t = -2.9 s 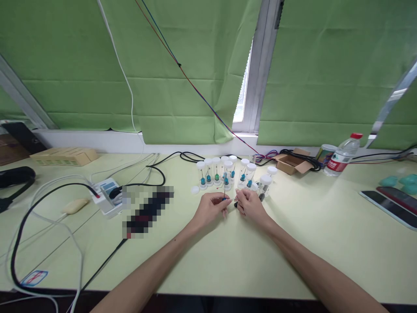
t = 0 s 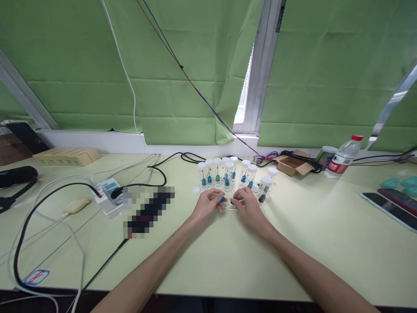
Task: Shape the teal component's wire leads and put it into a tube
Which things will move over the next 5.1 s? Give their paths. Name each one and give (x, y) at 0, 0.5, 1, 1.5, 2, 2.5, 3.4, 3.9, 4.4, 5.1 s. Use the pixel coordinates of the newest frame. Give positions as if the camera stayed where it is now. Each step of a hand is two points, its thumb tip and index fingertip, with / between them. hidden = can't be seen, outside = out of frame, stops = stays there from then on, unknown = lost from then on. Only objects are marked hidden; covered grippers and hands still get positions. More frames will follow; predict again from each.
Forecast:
left hand: (227, 192)/(224, 196) (229, 194)/(224, 198) (228, 194)/(227, 199) (228, 194)/(227, 201) (229, 194)/(228, 203) (229, 195)/(228, 203) stops
right hand: (234, 198)/(234, 202) (230, 199)/(234, 200) (231, 202)/(228, 202) (230, 203)/(225, 205) (228, 205)/(225, 210) (228, 205)/(226, 212) (229, 198)/(231, 202) (229, 201)/(228, 198) (231, 196)/(233, 200) (229, 199)/(232, 200)

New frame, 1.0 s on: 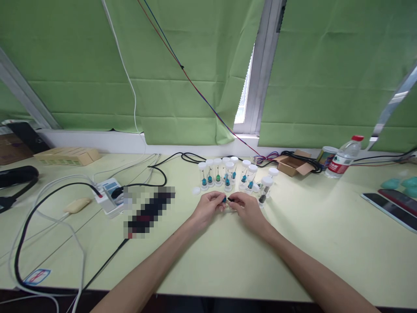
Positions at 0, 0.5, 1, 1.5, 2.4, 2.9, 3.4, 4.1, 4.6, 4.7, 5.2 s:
right hand: (231, 202)/(228, 202) (230, 203)/(226, 205) (228, 205)/(226, 210) (228, 205)/(226, 212) (229, 198)/(231, 202) (229, 201)/(229, 198) (231, 196)/(233, 200) (230, 199)/(232, 200) (232, 193)/(235, 209) (232, 193)/(235, 210) (230, 199)/(230, 197)

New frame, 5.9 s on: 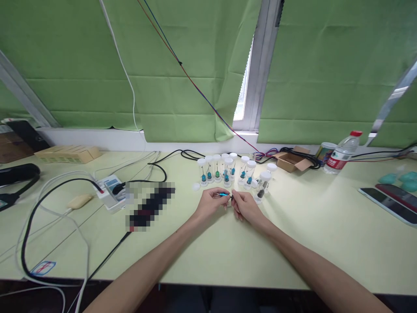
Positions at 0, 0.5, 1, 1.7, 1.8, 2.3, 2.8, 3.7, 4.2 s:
right hand: (231, 189)/(233, 204) (229, 194)/(230, 194) (230, 190)/(233, 202) (228, 193)/(231, 196) (228, 193)/(231, 197) (231, 189)/(233, 205) (231, 189)/(232, 198) (232, 188)/(233, 206) (228, 192)/(231, 199)

